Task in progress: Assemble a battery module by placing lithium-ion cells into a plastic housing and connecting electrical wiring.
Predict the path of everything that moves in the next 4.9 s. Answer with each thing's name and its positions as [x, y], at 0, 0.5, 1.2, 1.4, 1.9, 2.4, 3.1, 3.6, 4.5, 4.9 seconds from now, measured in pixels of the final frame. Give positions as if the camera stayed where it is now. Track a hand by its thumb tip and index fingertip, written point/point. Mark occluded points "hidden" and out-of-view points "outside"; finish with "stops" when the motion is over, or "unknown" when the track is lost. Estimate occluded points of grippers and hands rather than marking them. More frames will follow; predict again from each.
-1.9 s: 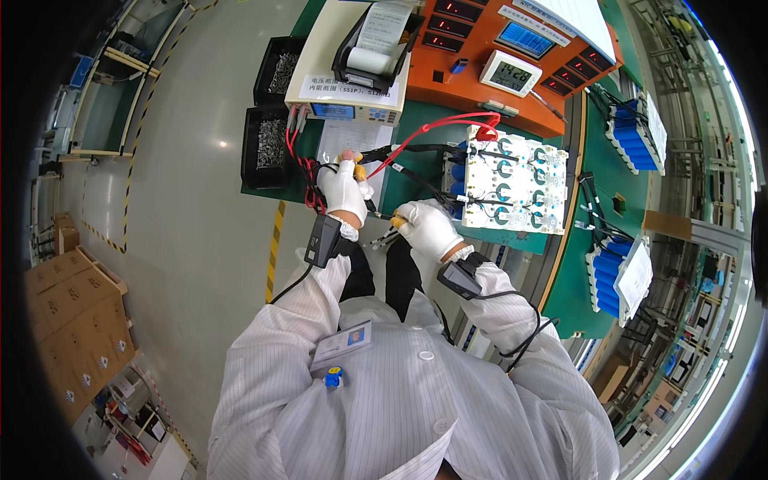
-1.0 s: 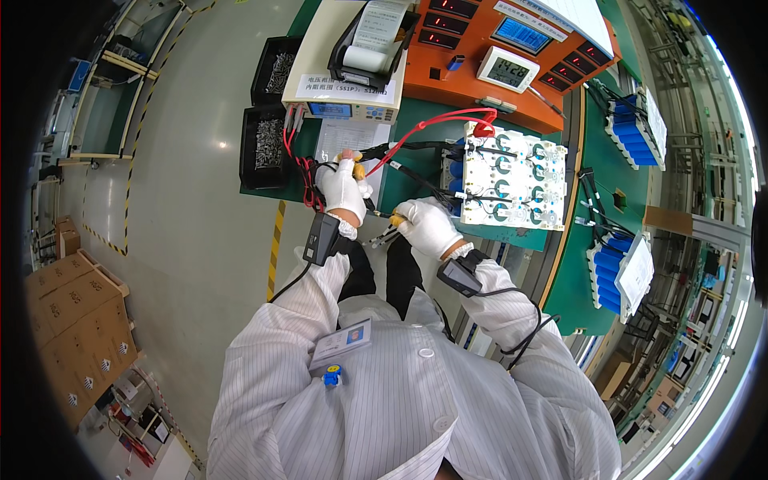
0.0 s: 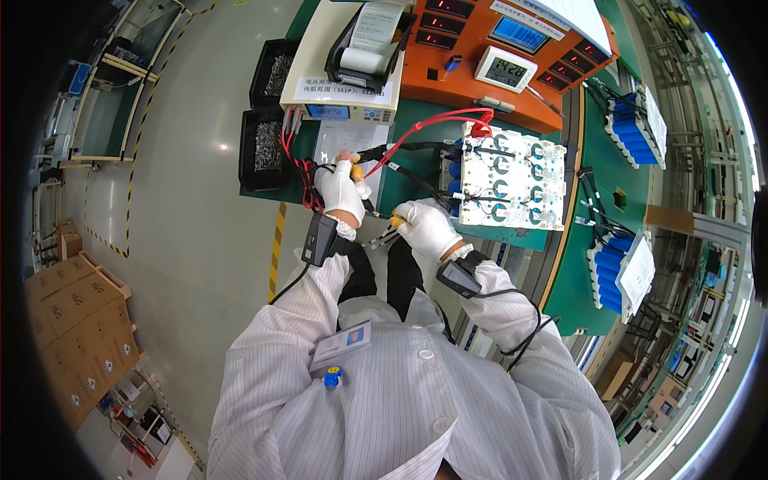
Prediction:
black test probe lead: [328, 167] [327, 167] [325, 167] [308, 166] [326, 174] [330, 166] [327, 169] [325, 167] [322, 160] [323, 157]
left hand: [344, 150]/[352, 160] [343, 151]/[351, 159] [340, 149]/[348, 160] [317, 148]/[326, 156] [347, 164]/[354, 165] [355, 150]/[359, 153] [344, 155]/[357, 158] [338, 152]/[351, 158] [336, 142]/[346, 152] [335, 140]/[347, 146]

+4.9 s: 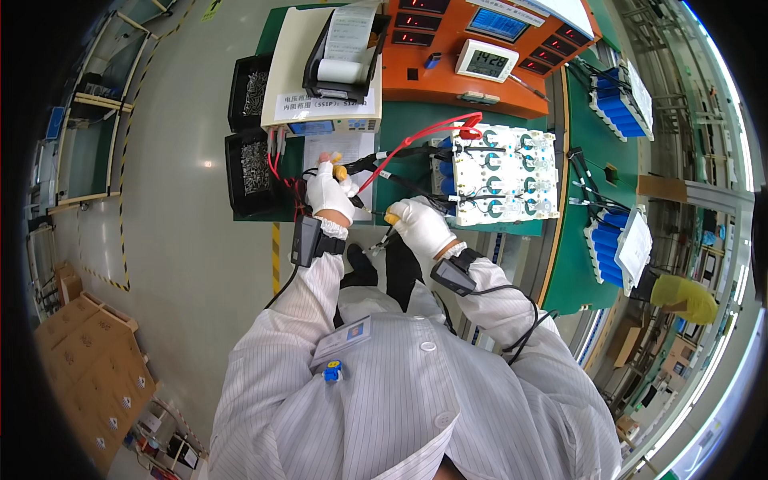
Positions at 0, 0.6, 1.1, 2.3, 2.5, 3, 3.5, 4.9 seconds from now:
red test lead with clip: [469, 131] [469, 131] [469, 131] [469, 131] [474, 125] [395, 241] [337, 286] [288, 213]
black test probe lead: [312, 172] [340, 198] [349, 202] [336, 231] [330, 235] [352, 254] [314, 271] [291, 237]
black battery wire with terminal: [379, 214] [391, 207] [389, 215] [378, 239] stops
small blue stamp: [432, 60] [432, 60] [432, 60] [432, 60] [432, 60] [432, 60] hidden [357, 190]
left hand: [322, 153]/[335, 158] [372, 202]/[374, 199] [386, 212]/[385, 212] [363, 247]/[363, 245] [356, 246]/[363, 245] [305, 225]/[371, 219] [337, 298]/[335, 290] [336, 248]/[333, 218]
right hand: [393, 218]/[391, 215] [402, 216]/[403, 206] [404, 218]/[396, 212] [451, 174]/[460, 158] [470, 138]/[496, 106] [451, 176]/[435, 146] [433, 57]/[429, 54] [345, 196]/[351, 183]

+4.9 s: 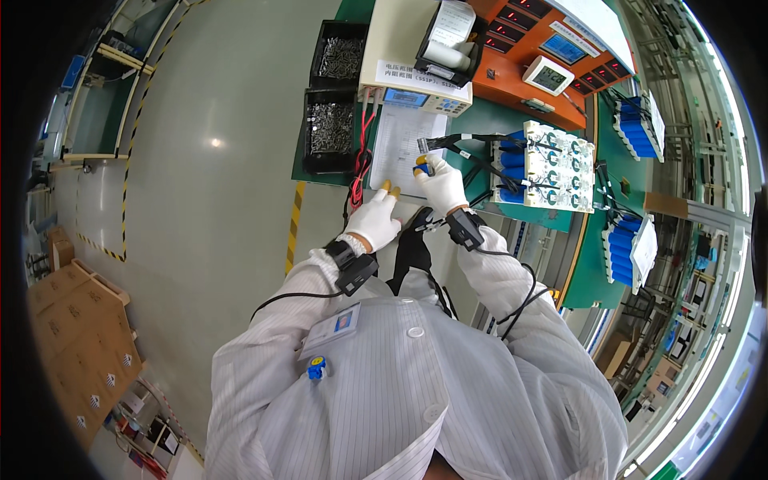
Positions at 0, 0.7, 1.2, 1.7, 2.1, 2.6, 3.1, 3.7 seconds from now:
small blue stamp: [424, 168] [411, 164] [408, 163] [495, 129] [517, 76] [492, 72] [510, 72] [500, 75]
left hand: [395, 221]/[394, 193] [394, 222]/[391, 206] [394, 222]/[391, 205] [395, 201]/[386, 200] [390, 195]/[383, 195] [394, 194]/[386, 195] [398, 205]/[388, 201] [391, 196]/[382, 195]
right hand: [415, 171]/[419, 160] [412, 170]/[413, 156] [409, 169]/[410, 159] [490, 138]/[496, 123] [525, 83]/[520, 69] [498, 73]/[502, 66] [514, 86]/[518, 78] [574, 112]/[572, 110]

